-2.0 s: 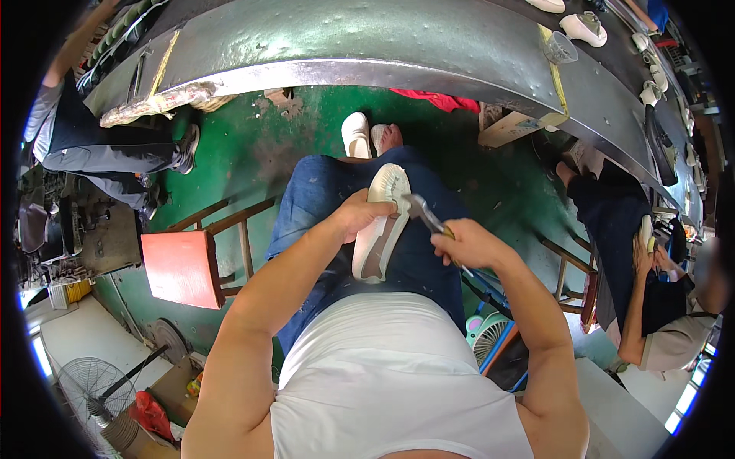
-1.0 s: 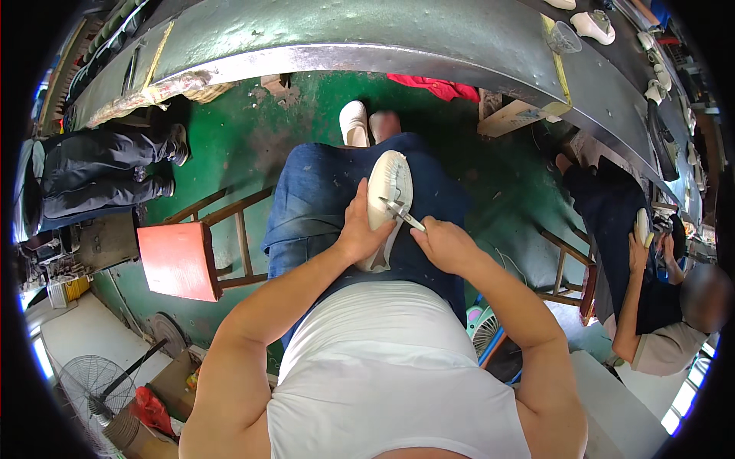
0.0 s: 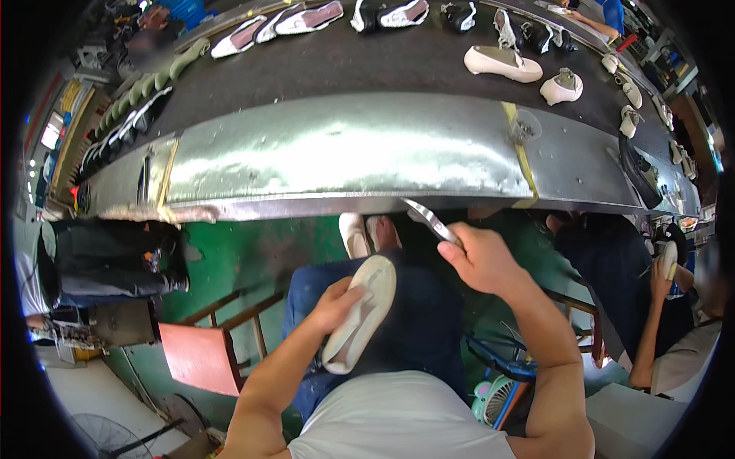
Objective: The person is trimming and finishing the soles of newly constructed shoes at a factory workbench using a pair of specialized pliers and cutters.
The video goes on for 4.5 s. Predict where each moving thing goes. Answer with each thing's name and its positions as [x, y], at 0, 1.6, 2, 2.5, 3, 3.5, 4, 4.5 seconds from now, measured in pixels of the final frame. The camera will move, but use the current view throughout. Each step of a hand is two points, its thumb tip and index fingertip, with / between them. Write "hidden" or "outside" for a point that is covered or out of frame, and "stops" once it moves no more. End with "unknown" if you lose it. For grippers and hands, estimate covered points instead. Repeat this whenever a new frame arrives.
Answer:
metal lasting pliers: [432, 221] [409, 93] [414, 71] [419, 81] [438, 281] [382, 289] [384, 285] [388, 306]
cream loafer: [361, 313] [292, 61] stops
black shoe with white edging: [403, 14] [417, 17] [409, 49] [316, 143] [329, 160] [372, 331] [357, 322] [364, 320]
black shoe with white edging: [365, 14] [388, 4] [375, 25] [269, 129] [255, 149] stops
left hand: [358, 288]/[364, 283] [409, 25]/[386, 19] [382, 53]/[362, 45] [265, 204]/[252, 169] [355, 139]/[350, 108] [367, 307]/[369, 276] [349, 293]/[347, 269] [355, 287]/[355, 267]
right hand: [438, 243]/[447, 238] [422, 109]/[436, 98] [420, 88]/[438, 75] [425, 99]/[443, 81] [432, 313]/[429, 303] [384, 316]/[385, 287] [386, 315]/[391, 309] [387, 322]/[394, 326]

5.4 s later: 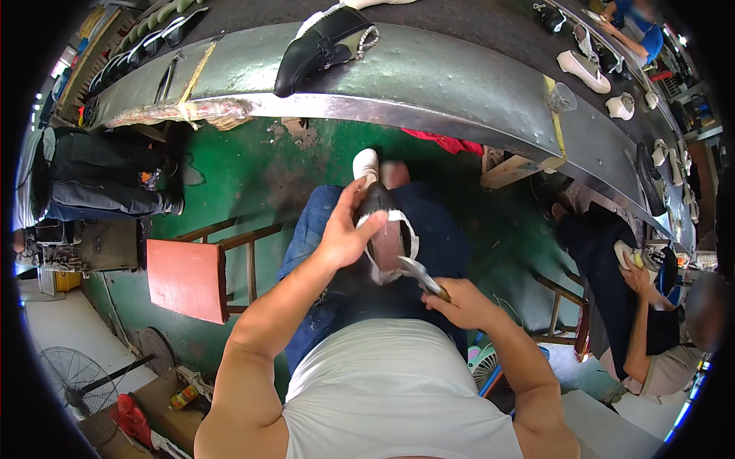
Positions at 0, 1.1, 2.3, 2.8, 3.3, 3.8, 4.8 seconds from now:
metal lasting pliers: [424, 279] [428, 260] [420, 269] [439, 257] [421, 245] [466, 258] [420, 254]
black shoe with white edging: [387, 235] [401, 253] [405, 246] [409, 251] [403, 250] [413, 222] [404, 247]
left hand: [384, 217]/[368, 181] [388, 250]/[392, 230] [381, 251]/[380, 237] [396, 266]/[405, 238] [389, 275]/[375, 247] [388, 250]/[403, 193] [386, 241]/[391, 228]
right hand: [429, 296]/[429, 288] [435, 288]/[438, 281] [435, 290]/[437, 267] [446, 275]/[452, 272] [431, 266]/[442, 268] [459, 274]/[454, 279] [439, 279]/[447, 273]

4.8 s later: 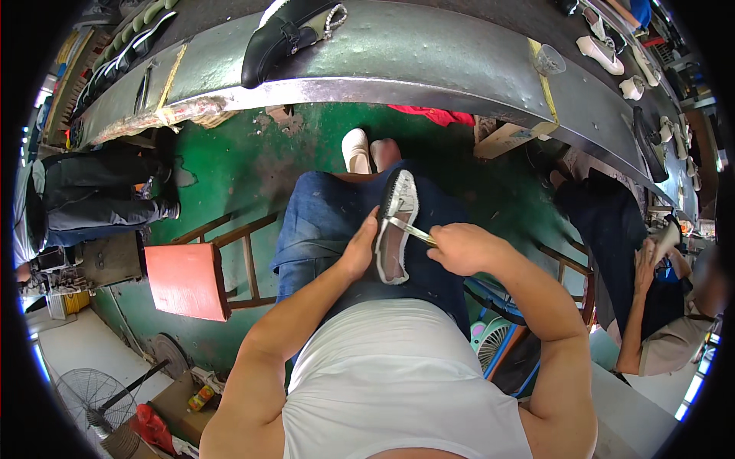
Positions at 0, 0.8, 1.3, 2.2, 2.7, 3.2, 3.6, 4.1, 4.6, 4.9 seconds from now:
metal lasting pliers: [412, 231] [405, 231] [405, 198] [460, 135] [493, 56] [488, 54] [489, 51] [499, 57] [453, 223] [420, 235]
black shoe with white edging: [395, 225] [389, 220] [390, 222] [383, 216] outside outside outside stops
black shoe with white edging: [289, 38] [289, 38] [289, 38] [289, 38] [289, 38] [289, 38] [291, 33] [358, 199] [383, 226] [378, 228]
left hand: [377, 220]/[382, 206] [379, 221]/[374, 192] [391, 225]/[379, 193] [368, 239]/[364, 204] outside outside [276, 58]/[258, 46] [350, 248]/[353, 204] [397, 199]/[386, 174] [383, 191]/[385, 169]
right hand: [433, 255]/[441, 249] [403, 252]/[408, 259] [410, 209]/[421, 225] [466, 160]/[481, 149] [501, 72]/[516, 65] [497, 72]/[512, 63] [496, 69]/[511, 60] [502, 76]/[519, 66] [446, 242]/[441, 241] [418, 262]/[418, 259]

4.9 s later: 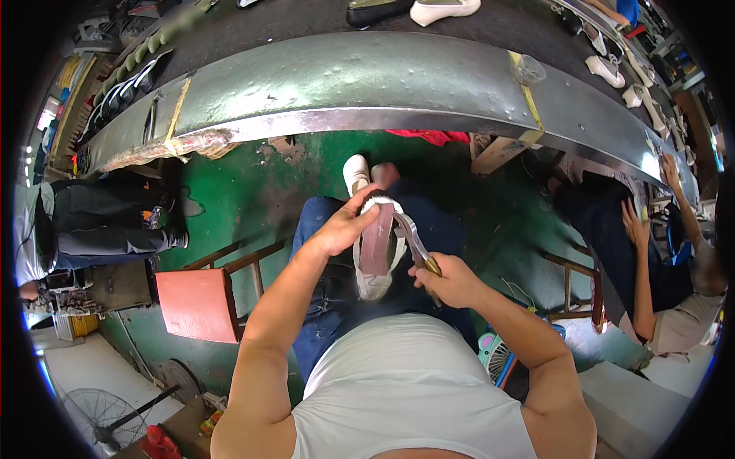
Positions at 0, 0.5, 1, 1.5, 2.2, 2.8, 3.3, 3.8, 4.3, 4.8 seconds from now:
metal lasting pliers: [417, 247] [393, 241] [394, 231] [397, 228] [400, 234] [418, 267] [407, 248] [413, 216] [427, 247] [411, 269]
black shoe with white edging: [378, 246] [366, 248] [374, 249] [377, 249] [376, 251] [367, 236] [385, 278] [383, 252] [394, 253] [400, 254]
left hand: [378, 209]/[380, 189] [360, 224]/[358, 196] [362, 212]/[366, 192] [375, 217]/[375, 194] [370, 213]/[373, 196] [364, 227]/[348, 193] [391, 306]/[375, 252] [383, 279]/[370, 232] [372, 256]/[383, 249] [392, 283]/[388, 251]
right hand: [417, 272]/[417, 271] [398, 265]/[388, 267] [401, 245]/[390, 249] [402, 251]/[396, 252] [397, 250]/[404, 253] [421, 282]/[418, 270] [393, 271]/[391, 255] [405, 239]/[405, 234] [412, 268]/[418, 255] [441, 276]/[433, 255]

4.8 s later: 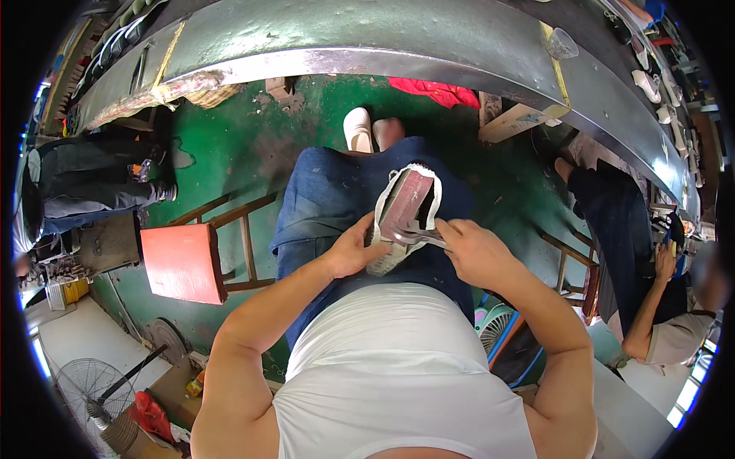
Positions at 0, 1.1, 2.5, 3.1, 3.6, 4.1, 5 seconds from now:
metal lasting pliers: [416, 238] [405, 239] [403, 221] [414, 229] [415, 204] [467, 206] [413, 201]
black shoe with white edging: [402, 218] [403, 217] [403, 214] [401, 209] [392, 195] [382, 192] [389, 204]
left hand: [392, 250]/[390, 213] [370, 202]/[388, 206] [384, 237]/[375, 209] [383, 256]/[374, 202] [371, 233]/[362, 180] [406, 153]/[396, 136] [374, 179]/[383, 180]
right hand: [447, 248]/[440, 225] [424, 259]/[428, 250] [413, 234]/[424, 238] [421, 248]/[433, 246] [420, 218]/[424, 234] [458, 229]/[452, 227] [423, 219]/[436, 222]

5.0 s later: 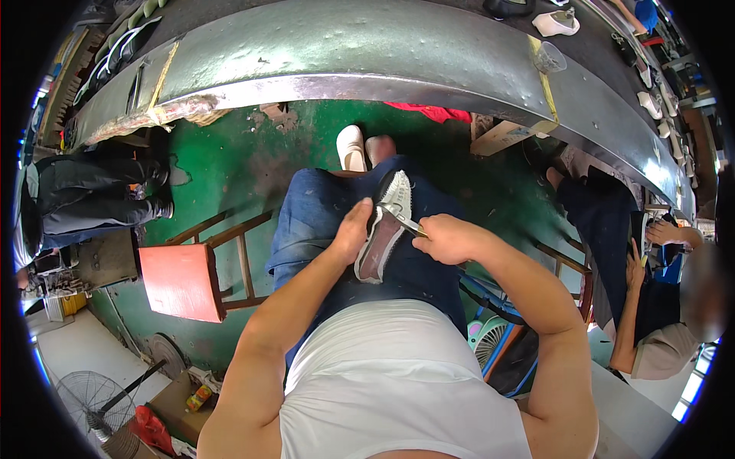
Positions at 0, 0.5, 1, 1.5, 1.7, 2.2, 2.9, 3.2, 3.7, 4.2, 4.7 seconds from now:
metal lasting pliers: [407, 225] [404, 240] [420, 235] [402, 195] [400, 200] [407, 245] [410, 257] [412, 271] [405, 251] [439, 230] [477, 133]
black shoe with white edging: [384, 226] [383, 226] [386, 229] [385, 229] [387, 229] [386, 228] [388, 231] [396, 225] [395, 228] [380, 222] [366, 11]
left hand: [369, 202]/[378, 202] [383, 205]/[384, 197] [395, 206]/[391, 200] [398, 210]/[388, 204] [400, 214]/[389, 205] [402, 214]/[394, 206] [394, 234]/[388, 206] [396, 238]/[374, 201] [389, 266]/[368, 213] [372, 244]/[366, 206] [355, 25]/outside
right hand: [417, 242]/[430, 245] [394, 254]/[399, 262] [419, 247]/[419, 258] [410, 213]/[423, 218] [412, 219]/[426, 224] [418, 269]/[431, 267] [426, 273]/[436, 268] [428, 284]/[439, 278] [412, 268]/[425, 262] [439, 252]/[441, 259] [481, 154]/[493, 142]

